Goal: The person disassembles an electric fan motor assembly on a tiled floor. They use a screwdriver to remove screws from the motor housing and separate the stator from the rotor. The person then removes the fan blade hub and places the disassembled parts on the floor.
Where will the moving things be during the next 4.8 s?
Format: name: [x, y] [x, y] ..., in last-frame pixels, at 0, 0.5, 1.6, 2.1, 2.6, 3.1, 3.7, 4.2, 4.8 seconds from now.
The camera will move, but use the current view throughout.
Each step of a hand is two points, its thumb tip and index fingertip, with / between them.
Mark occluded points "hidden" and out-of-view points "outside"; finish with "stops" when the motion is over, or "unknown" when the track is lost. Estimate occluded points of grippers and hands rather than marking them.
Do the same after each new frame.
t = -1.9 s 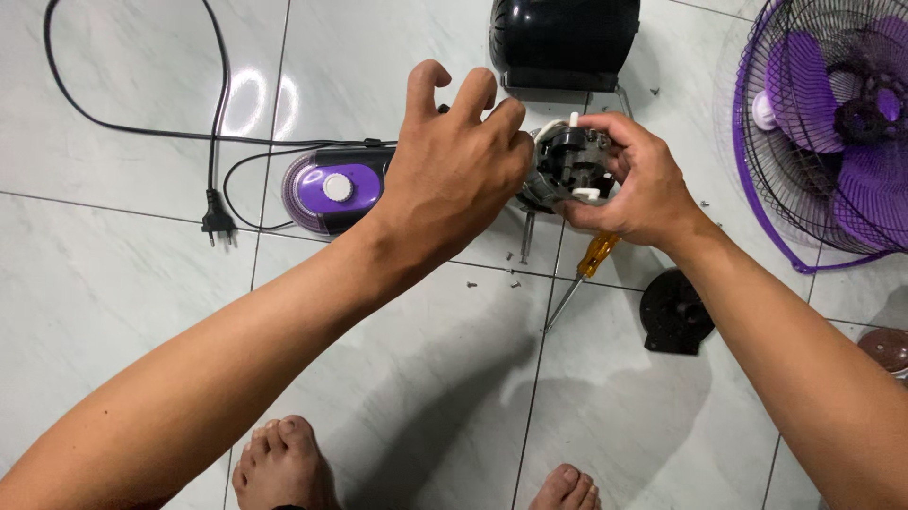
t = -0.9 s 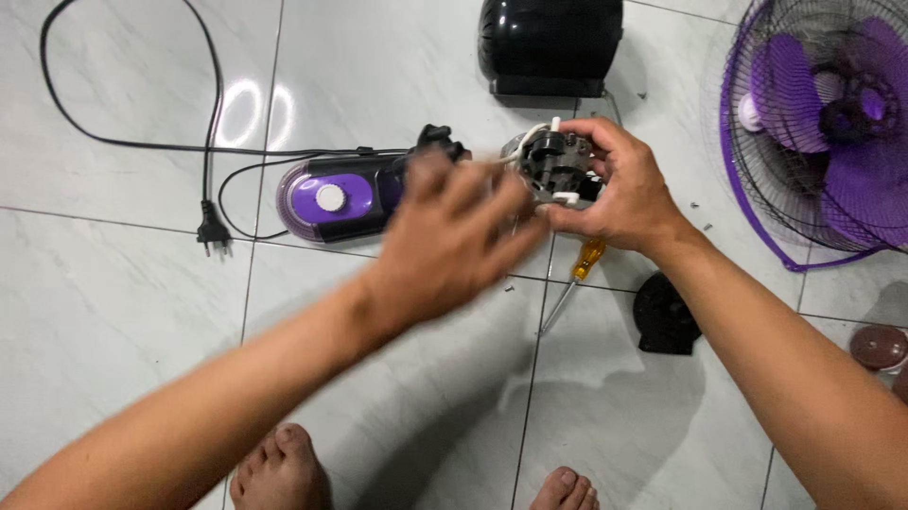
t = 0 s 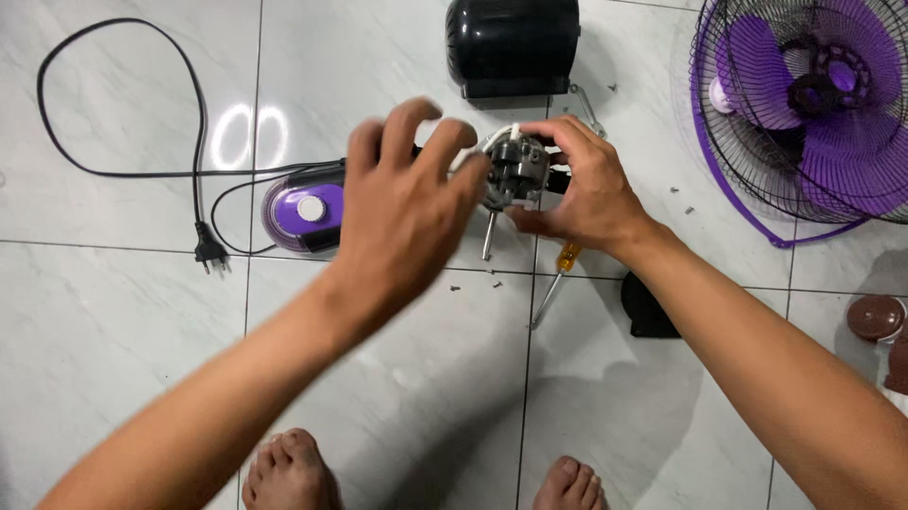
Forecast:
left hand: [465, 191]/[475, 172] [457, 165]/[458, 167] [463, 158]/[444, 178] [473, 161]/[452, 178] [466, 166]/[454, 180] [464, 168]/[450, 181] [459, 163]/[451, 171] [463, 181]/[475, 156] [467, 208]/[465, 195]

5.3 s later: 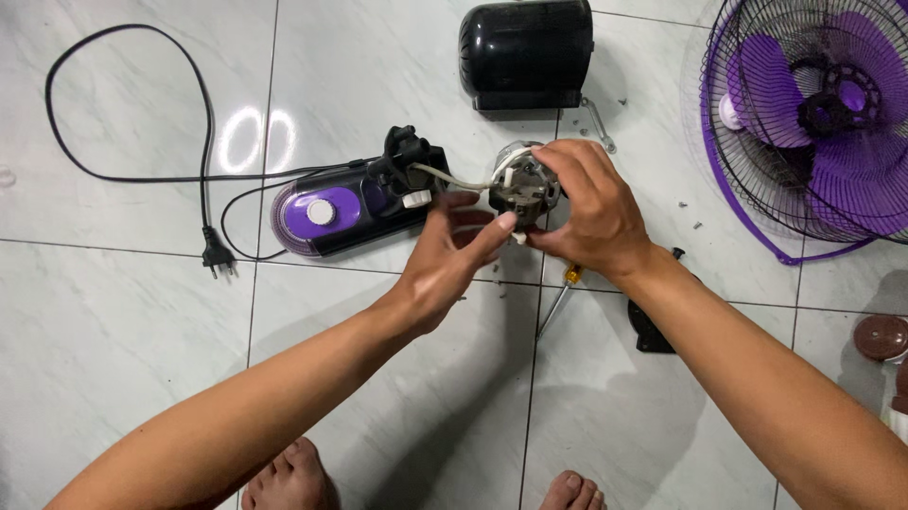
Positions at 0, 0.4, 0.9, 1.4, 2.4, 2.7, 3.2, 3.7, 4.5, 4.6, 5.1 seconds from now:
silver fan motor: [522, 174] [521, 180] [522, 182] [525, 183] [520, 176] [513, 169] [506, 161] [536, 166] stops
dark gearbox with white shaft: [525, 194] [510, 200] [501, 204] [494, 205] [458, 236] [466, 235] [478, 232] [487, 255] [541, 235] [550, 239] [550, 256]
left hand: [506, 219]/[474, 200] [539, 219]/[489, 191] [522, 211]/[484, 197] [518, 219]/[483, 195] [469, 253]/[453, 221] [478, 255]/[463, 220] [472, 258]/[475, 204] [467, 281]/[479, 215] [562, 274]/[509, 204] [570, 278]/[521, 213] [525, 264]/[523, 218]
right hand: [518, 226]/[534, 152] [513, 217]/[531, 153] [512, 229]/[527, 157] [520, 214]/[529, 154] [522, 217]/[513, 144] [518, 202]/[508, 142] [510, 202]/[499, 131] [539, 200]/[548, 148] [579, 268]/[584, 228] [578, 271]/[580, 238] [583, 275]/[574, 245]

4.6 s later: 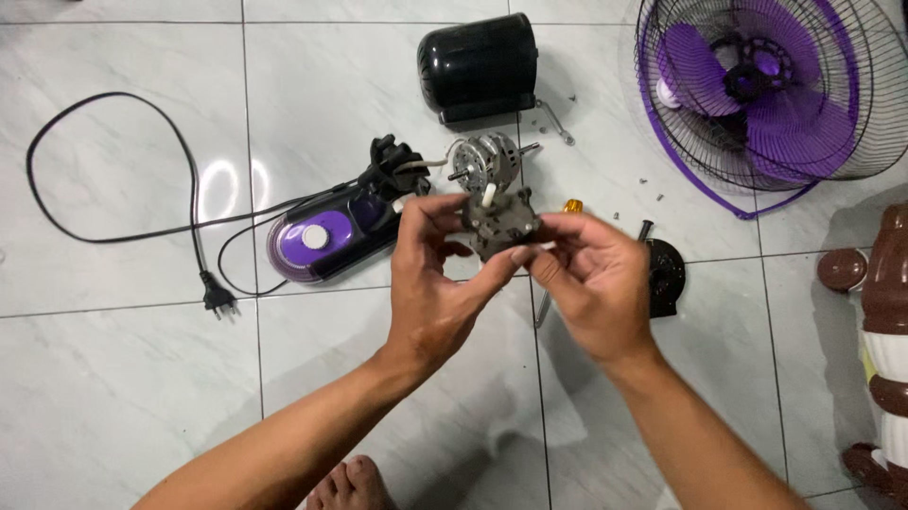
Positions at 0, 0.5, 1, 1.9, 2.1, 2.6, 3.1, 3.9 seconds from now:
dark gearbox with white shaft: [501, 221] [510, 242] [512, 245] [515, 242] [497, 246] [447, 217] [440, 222] [441, 224]
left hand: [522, 252]/[471, 201] [486, 250]/[480, 210] [497, 278]/[495, 230] [479, 251]/[495, 228] [490, 267]/[488, 240] [443, 240]/[436, 213] [438, 244]/[431, 217] [438, 246]/[433, 219]
right hand: [530, 246]/[529, 218] [543, 255]/[532, 230] [539, 248]/[538, 230] [541, 256]/[530, 246] [523, 259]/[515, 243] [493, 294]/[499, 277] [487, 276]/[493, 255] [490, 281]/[498, 262]

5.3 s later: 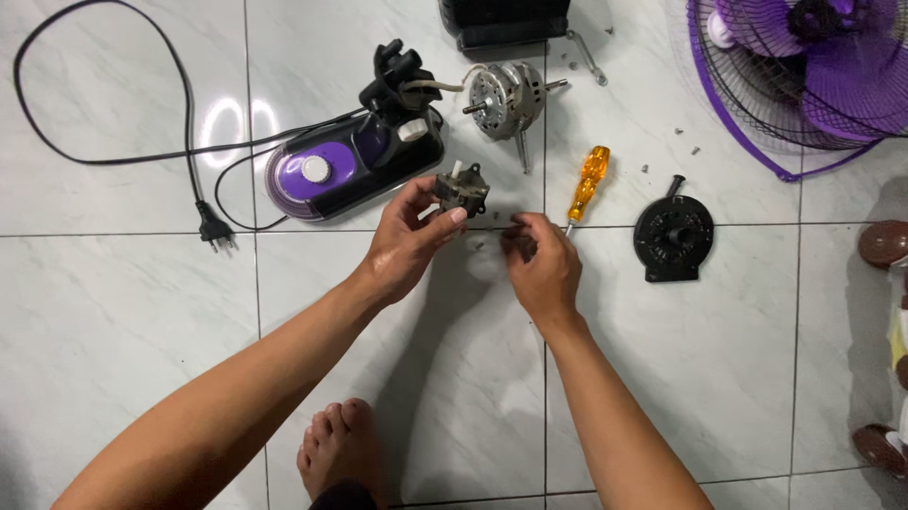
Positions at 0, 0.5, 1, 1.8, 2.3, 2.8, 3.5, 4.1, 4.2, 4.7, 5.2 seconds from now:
dark gearbox with white shaft: [461, 193] [500, 216] [525, 224] [561, 242] [562, 243] [559, 247] [555, 232] [621, 211] [615, 209] [595, 205] [602, 213]
orange-handled screwdriver: [576, 210] [582, 206] [613, 216] [794, 194] [776, 203] [763, 209] [768, 186] outside outside [847, 125] [845, 151]
left hand: [462, 216]/[456, 189] [493, 247]/[495, 202] [502, 240]/[516, 193] [541, 252]/[557, 210] [543, 258]/[560, 211] [543, 264]/[558, 218] [542, 249]/[549, 211] [614, 233]/[611, 190] [613, 236]/[607, 190] [592, 234]/[581, 188] [595, 241]/[589, 192]
right hand: [509, 241]/[518, 219] [556, 206]/[617, 160] [609, 212]/[666, 164] [730, 228]/outside [709, 241]/outside [699, 242]/[907, 249] [688, 200]/[866, 168] [791, 142]/outside [785, 133]/outside [751, 166]/outside [751, 183]/outside

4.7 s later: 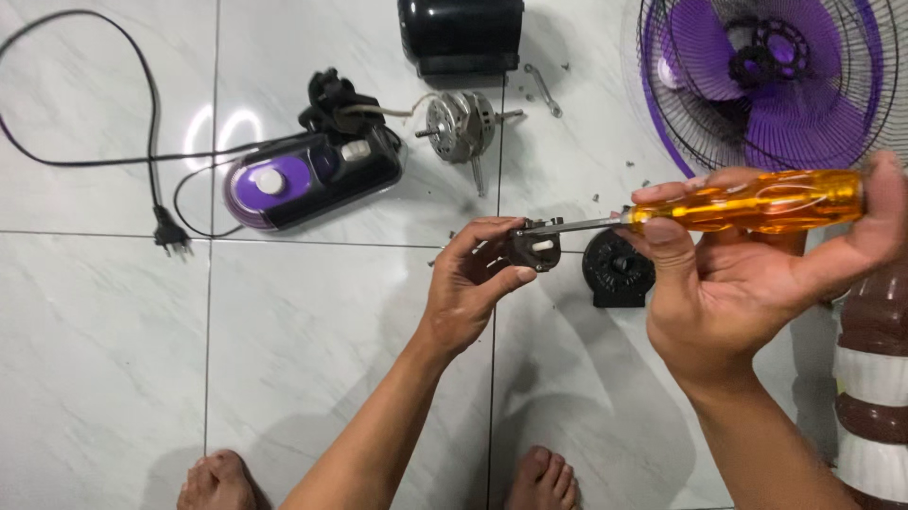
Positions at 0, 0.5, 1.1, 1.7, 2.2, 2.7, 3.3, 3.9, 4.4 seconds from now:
dark gearbox with white shaft: [533, 248] [539, 256] [538, 264] [520, 258] [519, 260] [533, 268] [526, 268] stops
orange-handled screwdriver: [685, 211] [684, 231] [673, 244] [626, 227] [626, 214] [639, 227] [626, 216] [619, 215] [616, 219]
left hand: [530, 276]/[521, 230] [531, 284]/[527, 235] [531, 287]/[529, 238] [513, 279]/[512, 235] [511, 278]/[510, 240] [525, 288]/[523, 246] [519, 286]/[517, 246] stops
right hand: [662, 225]/[836, 202] [659, 242]/[841, 236] [645, 249]/[818, 232] [686, 230]/[710, 177] [669, 194]/[691, 140] [722, 220]/[720, 176] [722, 199]/[720, 166] [701, 206]/[703, 169] [693, 193]/[691, 170]

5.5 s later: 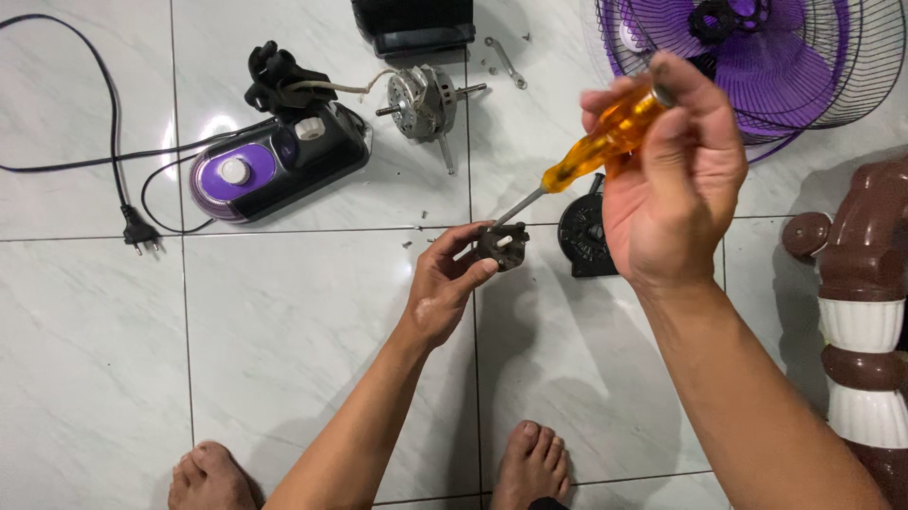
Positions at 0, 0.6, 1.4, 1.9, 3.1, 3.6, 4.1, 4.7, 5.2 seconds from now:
dark gearbox with white shaft: [502, 246] [498, 247] [467, 238] [484, 243] [496, 263] [485, 271] [480, 259] [490, 249] [497, 253]
orange-handled screwdriver: [579, 162] [565, 163] [637, 169] [533, 269] [533, 276] [533, 276] [537, 271] [662, 166] [649, 171]
left hand: [496, 262]/[493, 226] [494, 266]/[490, 230] [462, 257]/[456, 221] [478, 260]/[473, 225] [493, 279]/[484, 254] [479, 287]/[469, 262] [470, 278]/[461, 247] [477, 268]/[468, 235] [486, 272]/[477, 238]
right hand: [660, 116]/[650, 87] [617, 131]/[643, 71] [611, 170]/[702, 107] [517, 252]/[531, 210] [504, 229]/[508, 225] [493, 225]/[492, 218] [525, 259]/[536, 207] [701, 155]/[782, 107] [680, 175]/[789, 117]

